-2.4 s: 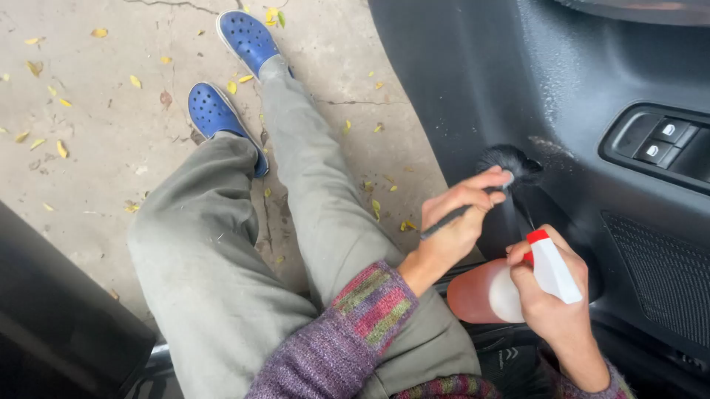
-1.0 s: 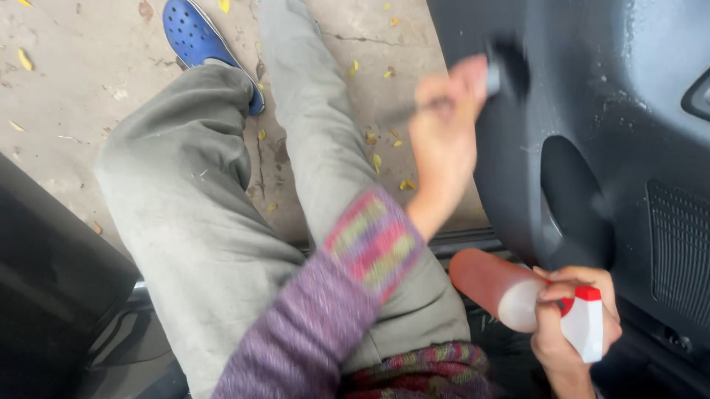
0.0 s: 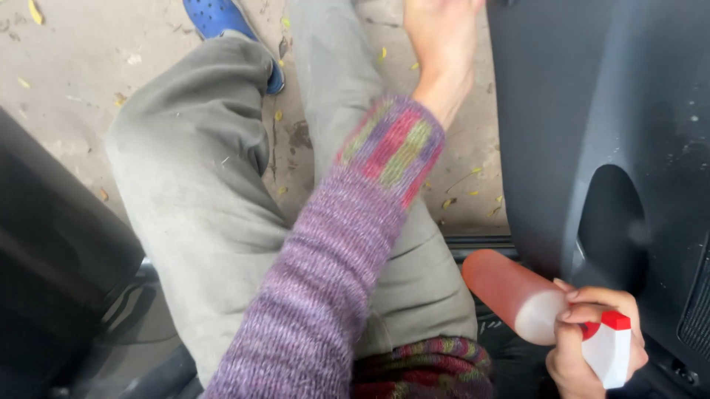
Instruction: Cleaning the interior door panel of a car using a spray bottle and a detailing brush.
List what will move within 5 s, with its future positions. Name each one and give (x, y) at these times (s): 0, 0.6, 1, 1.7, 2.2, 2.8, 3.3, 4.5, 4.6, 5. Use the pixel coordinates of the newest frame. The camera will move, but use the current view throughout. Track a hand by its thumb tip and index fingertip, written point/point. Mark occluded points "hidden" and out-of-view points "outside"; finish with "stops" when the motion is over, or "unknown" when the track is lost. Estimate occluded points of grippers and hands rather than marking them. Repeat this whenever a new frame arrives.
black detailing brush: hidden (458, 121) (456, 63) outside outside outside outside (403, 181) (369, 194) (560, 139)
spray bottle with white and red trigger: (546, 313) (536, 266) (522, 245) (514, 250) (518, 247) (512, 258) (522, 282) (611, 219) (615, 214) (659, 205)
left hand: (461, 0)/(456, 6) (482, 84)/(468, 94) (480, 41)/(467, 50) outside outside outside outside (466, 172)/(438, 186) (420, 183)/(396, 196) (594, 147)/(605, 123)
right hand: (564, 307)/(562, 319) (559, 263)/(559, 279) (543, 245)/(544, 265) (540, 257)/(540, 264) (532, 248)/(534, 258) (528, 257)/(534, 274) (543, 286)/(545, 305) outside/(647, 170) outside/(655, 169) outside

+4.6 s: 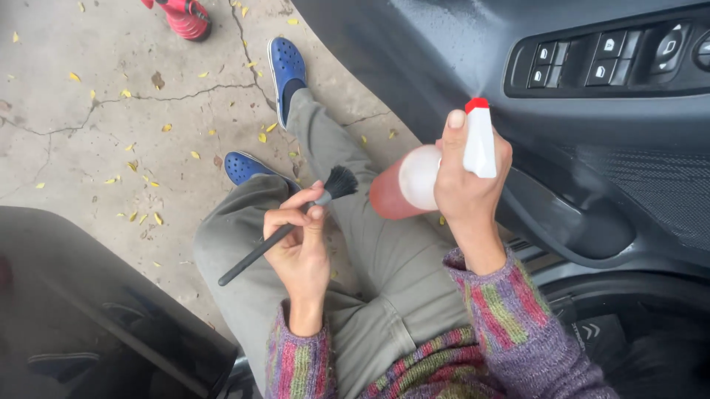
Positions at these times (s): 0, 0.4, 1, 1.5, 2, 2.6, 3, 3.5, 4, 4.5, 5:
black detailing brush: (288, 227) (319, 160) (382, 64) (449, 81) (423, 72) (503, 89) (449, 114) (327, 78) (361, 72) (399, 64) (443, 56)
spray bottle with white and red trigger: (427, 175) (424, 160) (467, 219) (459, 245) (464, 245) (467, 257) (462, 260) (442, 258) (436, 255) (426, 245) (423, 240)
left hand: (319, 211)/(305, 222) (348, 154)/(332, 145) (407, 60)/(413, 69) (461, 60)/(441, 77) (448, 79)/(423, 82) (518, 49)/(522, 54) (474, 73)/(484, 69) (381, 66)/(397, 70) (437, 45)/(434, 56) (469, 48)/(455, 58) (490, 70)/(467, 70)
right hand: (454, 113)/(445, 140) (438, 80)/(438, 118) (471, 184)/(465, 193) (461, 220)/(459, 228) (462, 224)/(461, 228) (460, 235)/(460, 238) (458, 239)/(457, 241) (436, 239)/(439, 240) (429, 235)/(432, 237) (422, 227)/(424, 228) (425, 227)/(419, 223)

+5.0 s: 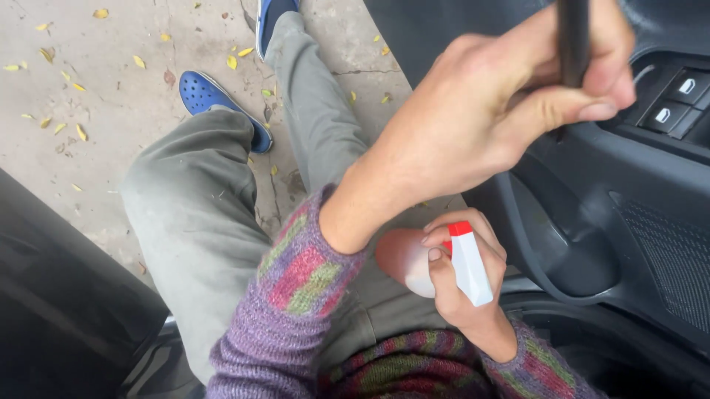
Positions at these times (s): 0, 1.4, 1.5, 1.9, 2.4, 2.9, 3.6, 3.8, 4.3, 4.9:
black detailing brush: (572, 50) (536, 107) (612, 141) (492, 131) (392, 67) (471, 212) (288, 231) (304, 220) (305, 190) (411, 181)
spray bottle with white and red trigger: (430, 264) (424, 262) (432, 262) (439, 265) (486, 329) (549, 382) (502, 372) (501, 368) (482, 317) (487, 312)
left hand: (641, 97)/(605, 86) (538, 51)/(548, 41) (603, 111)/(612, 115) (515, 118)/(512, 120) (415, 54)/(403, 61) (477, 193)/(472, 207) (312, 221)/(308, 193) (321, 237)/(307, 205) (301, 206)/(297, 189) (403, 189)/(415, 163)
right hand: (436, 249)/(430, 242) (436, 245)/(429, 232) (433, 244)/(429, 228) (449, 250)/(444, 241) (501, 329)/(522, 338) (553, 363)/(563, 367) (494, 368)/(506, 366) (490, 358)/(499, 351) (469, 309)/(480, 302) (482, 308)/(489, 298)

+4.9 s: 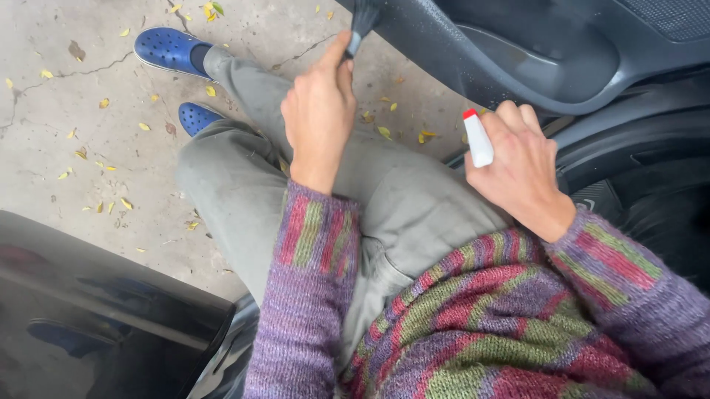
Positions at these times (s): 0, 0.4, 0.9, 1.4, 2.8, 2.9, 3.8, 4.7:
black detailing brush: (348, 53) (460, 86) (459, 76) (458, 65) (417, 55) (414, 54) (377, 44) (460, 109)
spray bottle with white and red trigger: (486, 150) (545, 187) (540, 195) (541, 194) (521, 202) (520, 198) (529, 200) (612, 187)
left hand: (345, 66)/(342, 33) (443, 134)/(459, 79) (390, 41)/outside (443, 95)/(464, 48) (356, 67)/(359, 43) (400, 98)/(417, 51) (372, 69)/(369, 34) (473, 121)/(464, 108)
right hand: (479, 148)/(482, 135) (531, 185)/(530, 174) (522, 188)/(527, 178) (523, 186)/(524, 177) (514, 198)/(512, 190) (511, 192)/(508, 183) (525, 195)/(521, 187) (621, 176)/(620, 179)

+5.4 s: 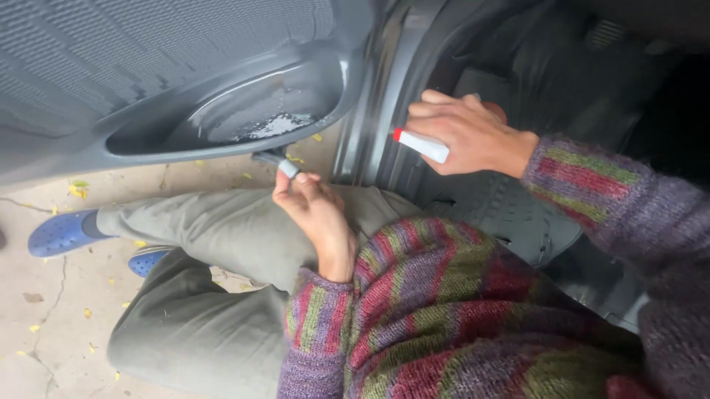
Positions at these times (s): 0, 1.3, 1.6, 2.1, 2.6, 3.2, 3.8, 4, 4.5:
black detailing brush: (297, 175) (347, 192) (307, 243) (295, 313) (383, 197) (490, 56) outside (444, 69) (392, 77)
spray bottle with white and red trigger: (442, 142) (501, 102) (541, 95) outside (542, 304) (550, 296) (548, 277) (550, 275) (548, 268)
left hand: (304, 175)/(295, 169) (362, 198)/(350, 164) (311, 249)/(311, 231) (303, 310)/(306, 300) unknown
right hand: (424, 153)/(420, 141) (476, 90)/(479, 84) (518, 54)/(538, 41) unknown

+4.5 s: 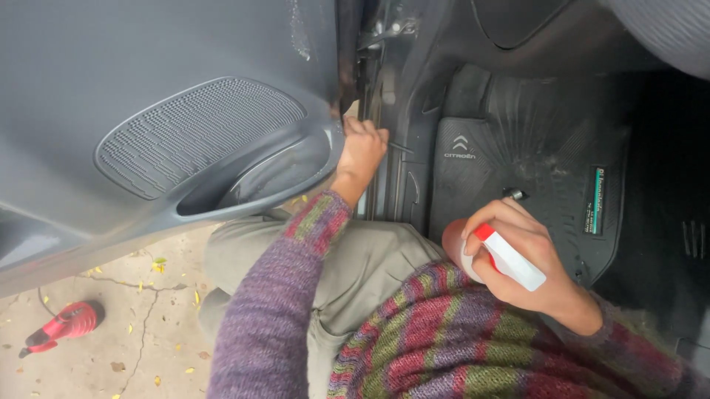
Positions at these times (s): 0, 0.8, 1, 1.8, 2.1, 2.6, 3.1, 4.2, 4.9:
black detailing brush: (372, 137) (375, 139) (385, 146) (364, 185) (379, 170) (380, 54) (356, 53) (360, 147) (215, 315)
spray bottle with white and red trigger: (483, 253) (484, 248) (481, 247) (482, 248) (479, 261) (477, 252) (481, 261) (458, 250) (370, 219)
left hand: (374, 139)/(373, 128) (370, 146)/(368, 138) (376, 161)/(375, 146) (364, 191)/(364, 181) (374, 173)/(379, 164) (370, 78)/(384, 55) (356, 77)/(367, 68) (362, 161)/(367, 157) (223, 294)/(218, 298)
right hand: (480, 252)/(477, 250) (476, 251)/(473, 251) (475, 252)/(473, 251) (468, 256)/(467, 255) (469, 257)/(467, 256) (469, 257)/(465, 257) (477, 259)/(472, 257) (443, 242)/(446, 238) (341, 197)/(359, 199)

